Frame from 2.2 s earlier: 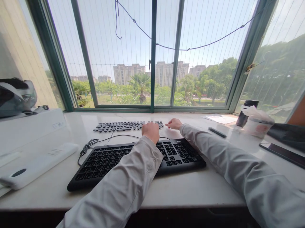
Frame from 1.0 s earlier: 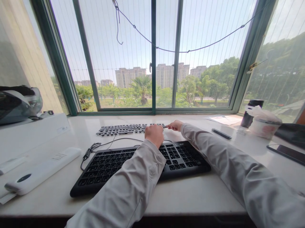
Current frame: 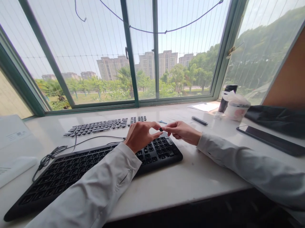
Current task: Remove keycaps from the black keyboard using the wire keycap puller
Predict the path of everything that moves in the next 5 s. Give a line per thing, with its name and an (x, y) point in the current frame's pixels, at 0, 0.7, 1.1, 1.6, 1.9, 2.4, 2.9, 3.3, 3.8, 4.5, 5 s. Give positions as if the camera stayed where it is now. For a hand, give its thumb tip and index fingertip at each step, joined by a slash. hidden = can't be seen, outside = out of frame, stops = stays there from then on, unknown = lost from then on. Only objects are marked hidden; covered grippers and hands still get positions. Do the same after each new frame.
small black keycap: (161, 129) (165, 134) (165, 135) (168, 147) (169, 147) (168, 148) (169, 150) (170, 149) (171, 151) (171, 148) (171, 148)
left hand: (162, 132)/(161, 128) (167, 138)/(166, 132) (165, 136)/(165, 135) (164, 136)/(162, 135) (163, 135)/(161, 136) (162, 135)/(161, 137) (163, 135)/(160, 137) (161, 134)/(160, 136) (161, 133)/(159, 134) (157, 130)/(157, 130) (135, 130)/(135, 129)
right hand: (163, 128)/(163, 132) (167, 137)/(165, 136) (167, 137)/(163, 136) (170, 149)/(167, 147) (169, 150)/(168, 147) (169, 151)/(168, 148) (169, 150)/(167, 150) (169, 150)/(168, 149) (169, 151)/(167, 148) (168, 147)/(169, 146) (155, 124)/(156, 123)

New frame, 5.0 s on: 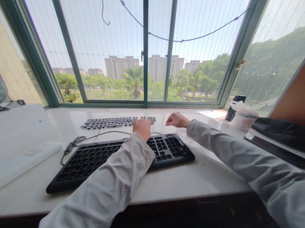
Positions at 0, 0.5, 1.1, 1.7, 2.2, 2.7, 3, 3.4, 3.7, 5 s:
small black keycap: hidden (155, 120) (155, 120) (159, 122) (173, 129) (178, 131) (180, 141) (179, 144) stops
left hand: (148, 128)/(148, 128) (151, 127)/(150, 127) (154, 126)/(151, 126) (154, 126)/(152, 125) (174, 131)/(173, 128) (178, 133)/(176, 126) (174, 132)/(171, 131) (173, 132)/(170, 132) (173, 131)/(170, 132) (172, 127)/(169, 128)
right hand: (166, 125)/(167, 124) (156, 120)/(157, 120) (156, 120)/(157, 120) (161, 123)/(161, 124) (176, 130)/(176, 134) (180, 133)/(176, 132) (182, 143)/(178, 141) (180, 147)/(178, 144) stops

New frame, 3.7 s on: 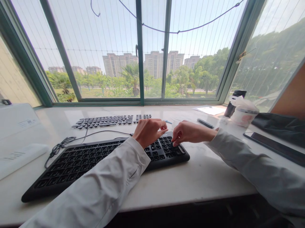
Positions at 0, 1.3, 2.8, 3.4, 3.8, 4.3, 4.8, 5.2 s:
left hand: (167, 130)/(164, 130) (166, 125)/(163, 126) stops

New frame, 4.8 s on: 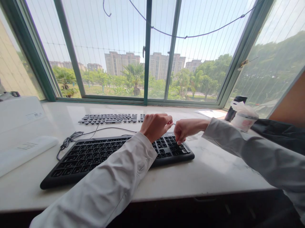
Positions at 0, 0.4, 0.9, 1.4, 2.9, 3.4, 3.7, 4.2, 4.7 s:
small black keycap: hidden hidden hidden hidden hidden (174, 130) (176, 136) (176, 139) (176, 140)
left hand: (173, 124)/(169, 125) (172, 124)/(168, 125) (172, 123)/(169, 124) (172, 123)/(169, 124) (150, 125)/(148, 124) (158, 125)/(154, 126) (162, 127)/(157, 127) stops

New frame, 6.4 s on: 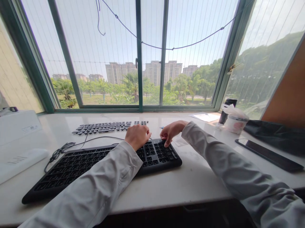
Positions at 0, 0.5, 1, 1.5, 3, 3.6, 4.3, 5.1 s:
small black keycap: hidden hidden hidden hidden (148, 122) (154, 118) (164, 138) (164, 143)
left hand: (151, 133)/(148, 135) (151, 132)/(147, 134) (152, 132)/(148, 134) (152, 132)/(148, 134) (141, 133)/(139, 132) (141, 133)/(140, 132) (147, 133)/(142, 134) (148, 133)/(143, 134)
right hand: (166, 149)/(167, 139) (167, 148)/(166, 139) (167, 148)/(165, 138) (168, 149)/(165, 139) (147, 122)/(147, 120) (153, 119)/(154, 119) (166, 140)/(164, 139) (165, 144)/(163, 144)

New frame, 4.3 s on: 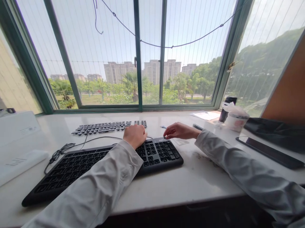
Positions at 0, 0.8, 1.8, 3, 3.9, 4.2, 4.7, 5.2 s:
left hand: (147, 133)/(143, 134) (149, 132)/(144, 133) (149, 132)/(144, 133) (150, 132)/(146, 134) (163, 146)/(164, 145) (163, 146)/(163, 145) (163, 147)/(164, 147) (162, 147)/(164, 148)
right hand: (167, 139)/(165, 138) (166, 143)/(164, 143) stops

